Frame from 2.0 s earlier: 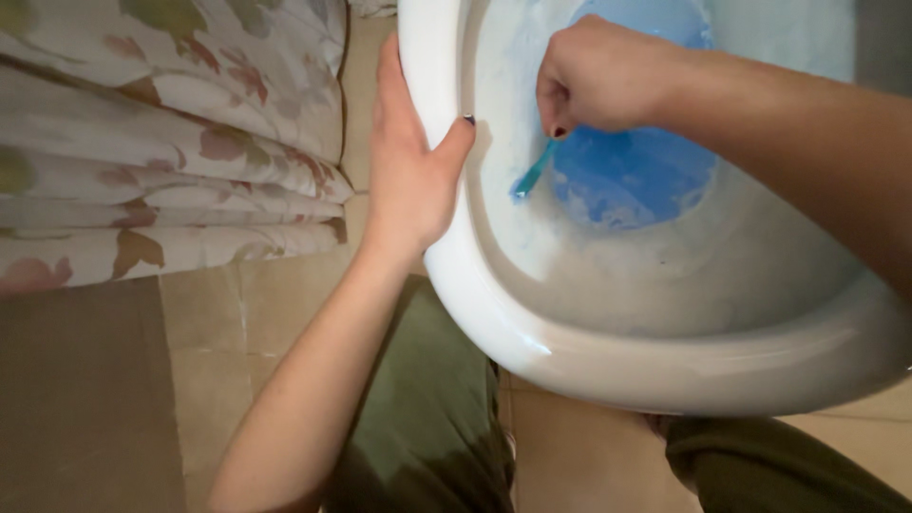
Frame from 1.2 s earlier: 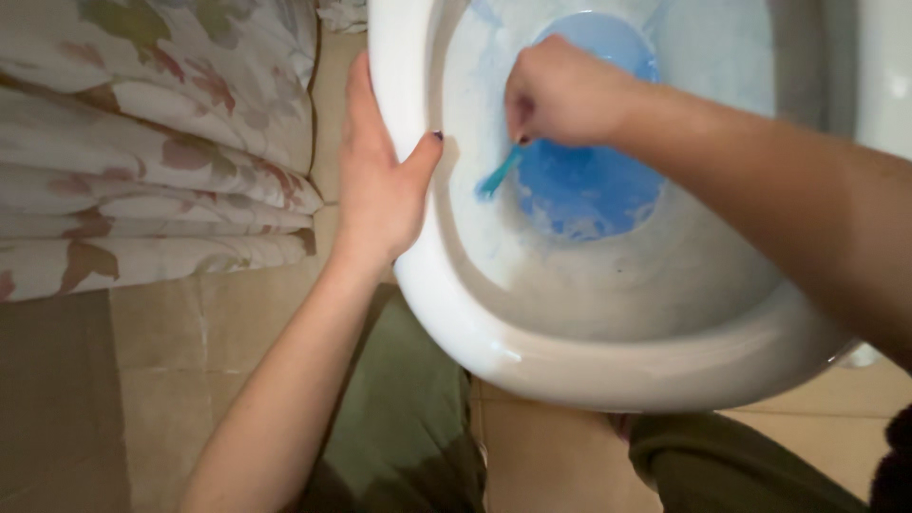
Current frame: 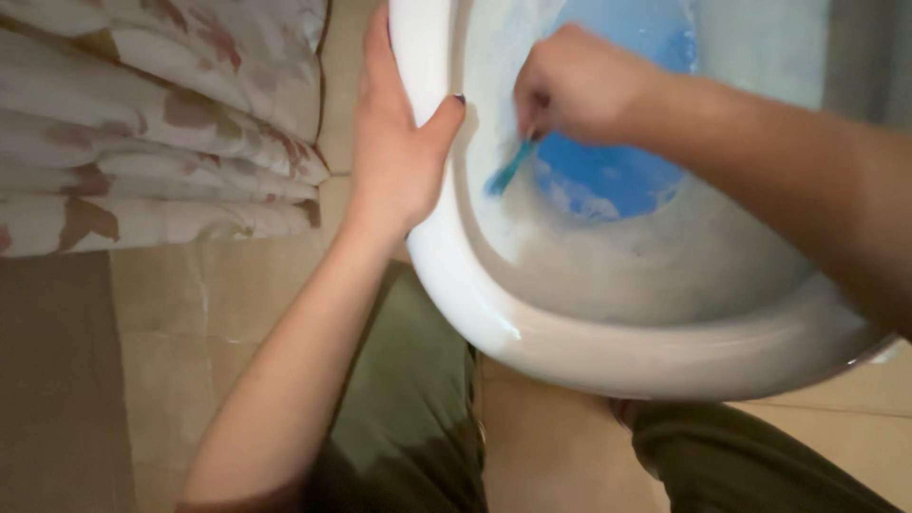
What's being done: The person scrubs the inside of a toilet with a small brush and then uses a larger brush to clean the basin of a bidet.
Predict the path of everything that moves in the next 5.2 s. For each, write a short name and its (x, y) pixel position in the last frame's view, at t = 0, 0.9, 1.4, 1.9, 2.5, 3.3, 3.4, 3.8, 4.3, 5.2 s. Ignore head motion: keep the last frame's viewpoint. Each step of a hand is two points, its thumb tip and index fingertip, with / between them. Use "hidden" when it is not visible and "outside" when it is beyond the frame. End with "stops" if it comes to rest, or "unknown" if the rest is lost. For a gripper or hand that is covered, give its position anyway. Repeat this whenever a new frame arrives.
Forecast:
teal toothbrush: (522, 152) (519, 92) (527, 34) (530, 52) (517, 15) (476, 109) (489, 113) (477, 176) (514, 209) (709, 77)
left hand: (450, 102)/(386, 3) (451, 119)/(388, 18) (445, 114)/(377, 17) (450, 117)/(371, 21) (449, 118)/(383, 21) (449, 116)/(379, 16) (452, 113)/(382, 15) (455, 107)/(366, 0) (451, 108)/(386, 8) (480, 113)/(502, 62)
right hand: (543, 114)/(532, 115) (538, 88)/(531, 79) (532, 30)/(532, 33) outside/(558, 3) (528, 16)/(525, 14) (503, 78)/(498, 74) (509, 91)/(498, 93) (499, 128)/(490, 133) (522, 168)/(518, 180) (712, 98)/(707, 64)

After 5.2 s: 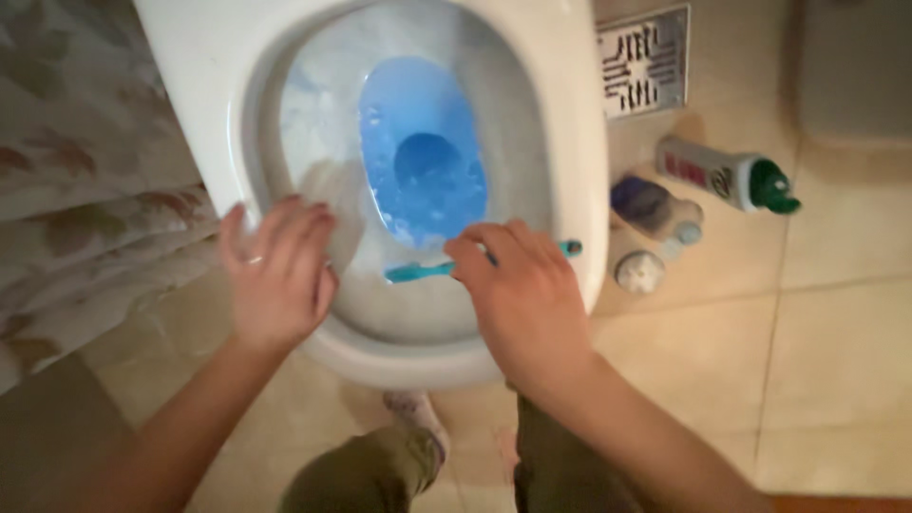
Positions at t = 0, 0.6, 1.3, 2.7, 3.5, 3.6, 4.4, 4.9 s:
teal toothbrush: (456, 266) (454, 287) (456, 295) (502, 183) (474, 136) (476, 165) (483, 433) outside
left hand: (321, 261)/(325, 221) (428, 293)/(448, 295) (448, 289)/(468, 283) (311, 264)/(306, 250) (314, 265)/(306, 257) (317, 262)/(308, 253) (318, 486)/(334, 467) outside
right hand: (461, 283)/(452, 258) (481, 329)/(482, 303) (455, 347)/(454, 330) (484, 234)/(484, 234) (481, 176)/(479, 169) (486, 199)/(487, 188) (470, 487)/(444, 483) outside

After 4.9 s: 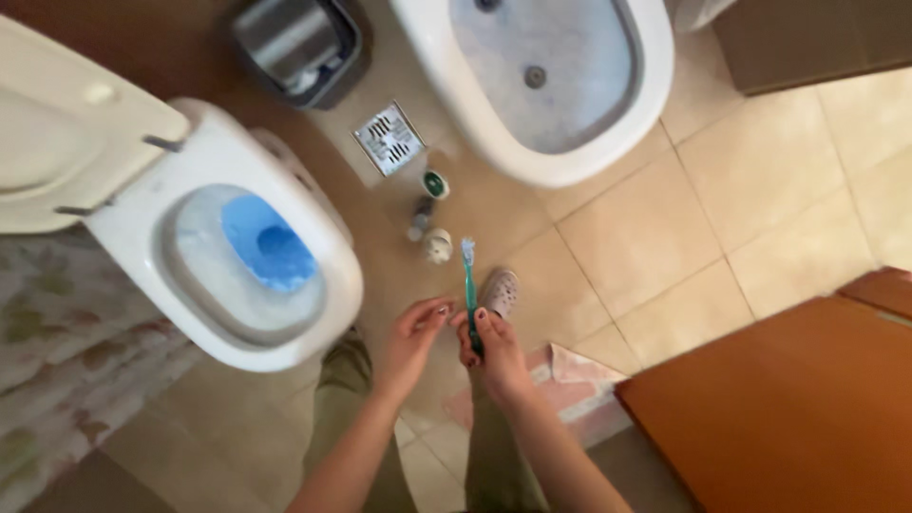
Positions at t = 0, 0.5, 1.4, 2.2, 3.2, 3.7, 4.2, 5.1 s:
teal toothbrush: (470, 294) (498, 250) (474, 210) hidden hidden hidden hidden hidden
left hand: (441, 310)/(449, 302) (488, 256)/(487, 249) (449, 236)/(453, 234) (541, 123)/(545, 111) outside outside outside (614, 69)/(652, 74)
right hand: (481, 310)/(457, 323) (505, 268)/(501, 265) (482, 214)/(484, 209) (602, 160)/(589, 160) outside outside outside (680, 21)/(674, 11)

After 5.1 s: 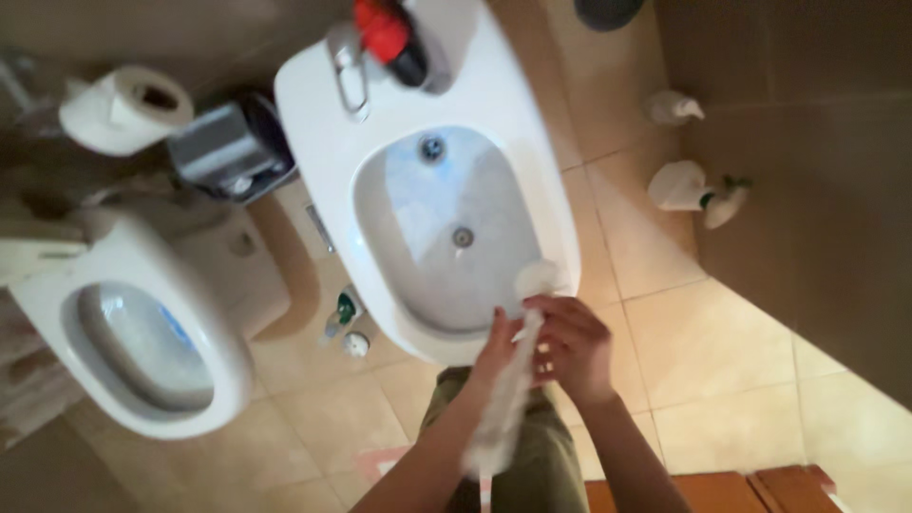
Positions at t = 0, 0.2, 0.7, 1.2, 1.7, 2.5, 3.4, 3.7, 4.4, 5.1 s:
white long-handled toilet brush: (516, 370) (466, 398) (429, 363) (412, 385) (418, 313) (420, 280) (416, 234) (430, 260) (437, 261) (414, 253)
left hand: (499, 313)/(542, 319) (471, 302)/(492, 303) (450, 317)/(470, 308) (440, 316)/(445, 306) (375, 255)/(349, 235) (390, 239)/(357, 211) (390, 242)/(356, 204) stops
right hand: (547, 319)/(538, 314) (507, 356)/(491, 353) (456, 336)/(458, 315) (439, 360)/(439, 338) (468, 332)/(456, 301) (457, 327)/(450, 270) (465, 282)/(454, 247) (471, 302)/(460, 263) (473, 296)/(467, 256) (456, 285)/(440, 248)

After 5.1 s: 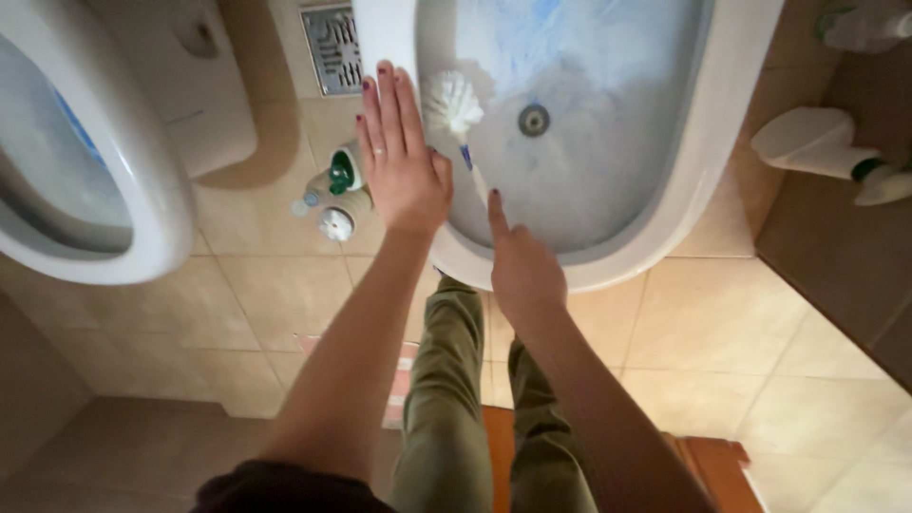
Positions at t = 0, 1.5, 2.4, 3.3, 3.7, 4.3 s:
white long-handled toilet brush: (489, 200) (582, 63) (533, 90) (529, 107) (494, 134) (566, 218)
left hand: (429, 152)/(396, 74) (429, 155)/(404, 73) (423, 161)/(389, 89) (418, 93)/(331, 26) (415, 82)/(348, 5) (407, 91)/(354, 7)
right hand: (504, 245)/(493, 185) (566, 116)/(583, 57) (531, 85)/(522, 52) (513, 117)/(499, 71) (488, 131)/(469, 87) (539, 201)/(489, 157)

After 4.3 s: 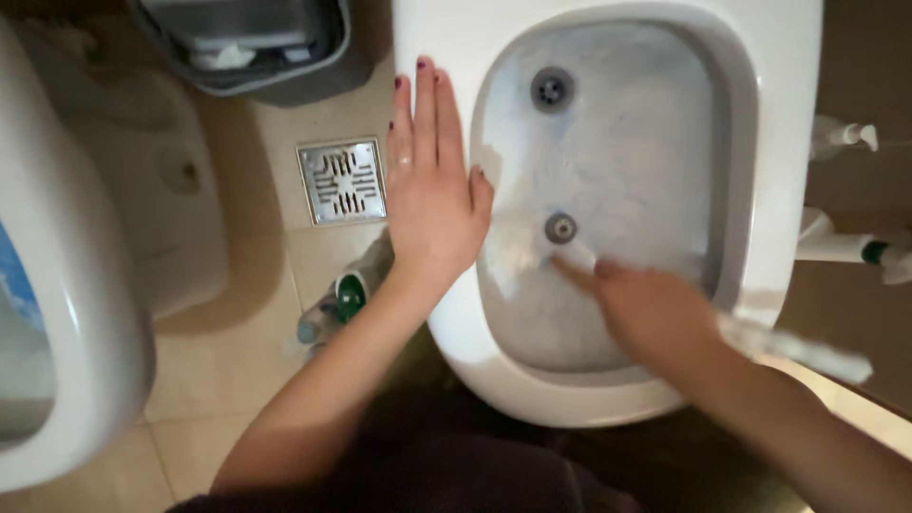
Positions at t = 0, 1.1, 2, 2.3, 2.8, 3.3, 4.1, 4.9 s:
white long-handled toilet brush: (663, 309) (715, 278) (625, 239) (697, 328) (674, 312) (736, 224) (705, 211) (688, 215)
left hand: (471, 172)/(431, 74) (451, 173)/(448, 79) (459, 179)/(449, 79) (461, 172)/(452, 68) (485, 201)/(466, 103) (475, 198)/(460, 107) (479, 199)/(468, 102) (477, 206)/(463, 105)
right hand: (622, 292)/(548, 249) (652, 249)/(622, 196) (568, 223)/(556, 159) (619, 311)/(576, 265) (606, 311)/(548, 288) (690, 282)/(620, 286) (655, 273)/(603, 260) (653, 271)/(603, 273)

